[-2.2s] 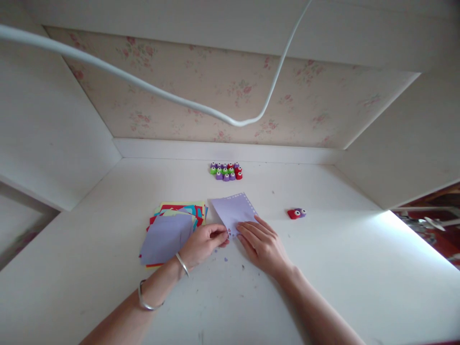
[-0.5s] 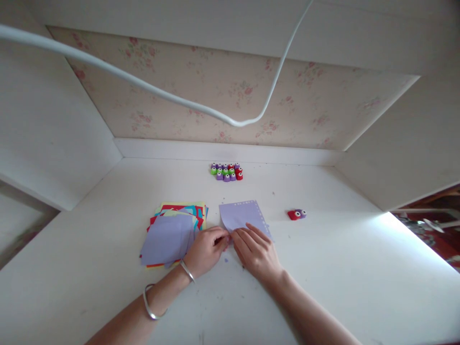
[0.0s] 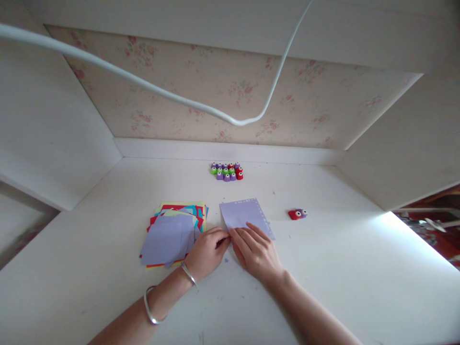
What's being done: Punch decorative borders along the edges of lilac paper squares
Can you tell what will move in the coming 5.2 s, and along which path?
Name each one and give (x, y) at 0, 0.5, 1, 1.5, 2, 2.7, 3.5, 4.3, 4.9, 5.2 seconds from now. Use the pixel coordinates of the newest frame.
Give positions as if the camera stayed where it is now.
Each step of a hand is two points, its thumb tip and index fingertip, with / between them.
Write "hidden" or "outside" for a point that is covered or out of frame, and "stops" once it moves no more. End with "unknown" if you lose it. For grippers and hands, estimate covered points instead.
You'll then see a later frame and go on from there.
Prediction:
purple craft punch: (226, 176) (226, 176) (226, 176) (226, 176) (226, 176) (227, 178) (223, 221) (227, 224) stops
left hand: (230, 238)/(232, 245) (230, 237)/(232, 245) (227, 241)/(232, 247) (217, 236)/(219, 241) (226, 201)/(227, 202) (225, 178)/(230, 179) (224, 223)/(222, 220) (226, 228)/(229, 221) stops
right hand: (238, 242)/(228, 234) (239, 240)/(230, 235) (237, 240)/(229, 236) (248, 231)/(243, 221) (253, 227)/(251, 220) (243, 241)/(243, 223) (258, 236)/(243, 226) (252, 237)/(238, 226) stops

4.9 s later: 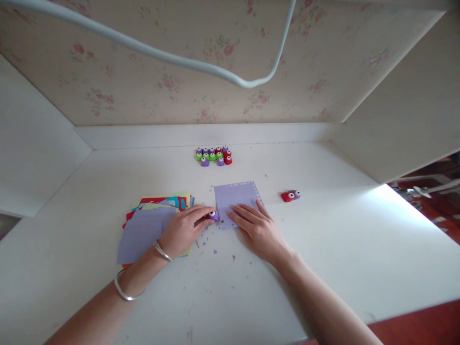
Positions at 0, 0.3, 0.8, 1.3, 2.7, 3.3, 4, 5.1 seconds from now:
left hand: (213, 220)/(216, 212) (214, 222)/(217, 212) (213, 220)/(216, 211) (214, 220)/(215, 211) (214, 223)/(219, 214) (213, 225)/(221, 215) (213, 225)/(221, 216) (214, 227)/(223, 219)
right hand: (242, 224)/(226, 214) (241, 224)/(225, 214) (240, 224)/(224, 216) (240, 225)/(224, 217) (240, 229)/(222, 221) (230, 238)/(224, 216) stops

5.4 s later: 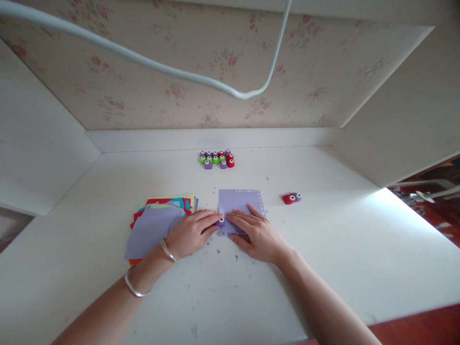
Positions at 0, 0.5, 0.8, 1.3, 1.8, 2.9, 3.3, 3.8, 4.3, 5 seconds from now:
left hand: (218, 226)/(225, 216) (218, 226)/(225, 220) (217, 226)/(224, 219) (217, 224)/(224, 218) (217, 225)/(225, 218) (221, 226)/(227, 221) (217, 225)/(222, 226) (219, 226)/(224, 222) (221, 226)/(226, 224) (213, 224)/(218, 214)
right hand: (234, 236)/(226, 219) (233, 237)/(226, 222) (233, 236)/(225, 223) (234, 236)/(225, 225) (233, 236)/(225, 223) (233, 231)/(224, 221) (219, 225)/(209, 211) (222, 225)/(215, 211) (253, 207)/(250, 195) (248, 212)/(244, 201)

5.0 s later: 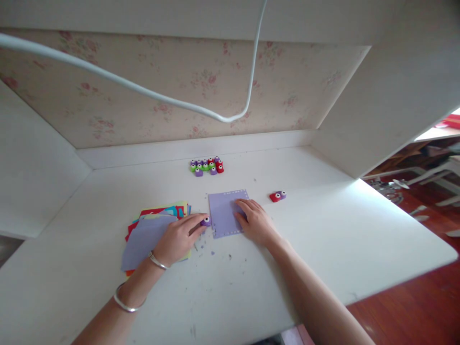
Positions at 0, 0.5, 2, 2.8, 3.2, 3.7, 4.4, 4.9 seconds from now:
purple craft punch: (206, 222) (198, 226) (282, 209) (295, 207) (292, 196) stops
left hand: (205, 227)/(209, 217) (197, 233)/(198, 221) (214, 262)/(214, 266) (213, 259)/(212, 263) (212, 258)/(212, 263) (204, 229)/(205, 232) (193, 177)/(202, 174) (191, 177)/(197, 174)
right hand: (238, 213)/(234, 203) (238, 213)/(233, 204) (282, 212)/(284, 207) (292, 208)/(298, 206) (291, 196)/(297, 195) (290, 201)/(290, 197) (240, 222)/(236, 221) (240, 224)/(234, 223)

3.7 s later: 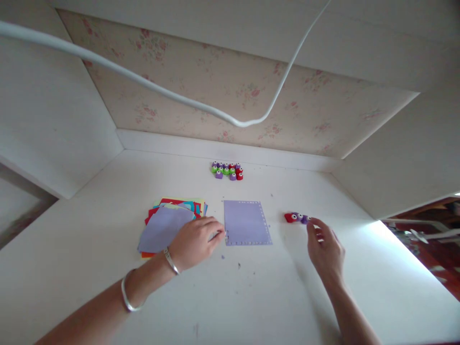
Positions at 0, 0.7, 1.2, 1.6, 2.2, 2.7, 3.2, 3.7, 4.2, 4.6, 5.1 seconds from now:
purple craft punch: (219, 174) (219, 174) (218, 175) (219, 175) (217, 198) (215, 223) (218, 224) (221, 224) (221, 225) stops
left hand: (223, 231)/(223, 234) (215, 177)/(223, 176) (213, 177)/(218, 175) (217, 177)/(217, 178) (221, 223)/(213, 224) (214, 225)/(221, 218) (218, 229)/(223, 219) (221, 229)/(223, 220) (222, 231)/(223, 221) (222, 232)/(225, 222) (223, 233)/(226, 223)
right hand: (309, 225)/(308, 221) (257, 233)/(251, 231) (256, 235)/(250, 233) (255, 236)/(248, 234) (239, 245)/(236, 228) (242, 242)/(235, 229) (250, 244)/(234, 232) (247, 242)/(233, 230) stops

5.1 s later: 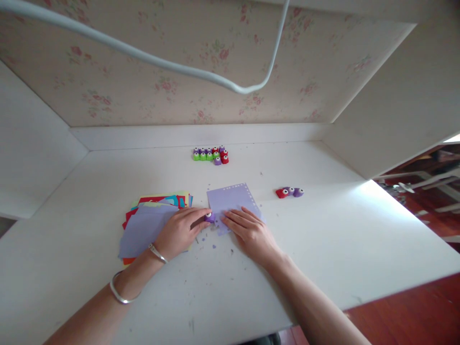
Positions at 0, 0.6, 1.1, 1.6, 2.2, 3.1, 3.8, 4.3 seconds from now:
right hand: (237, 228)/(219, 220) (230, 235)/(219, 221) (225, 237)/(219, 223) stops

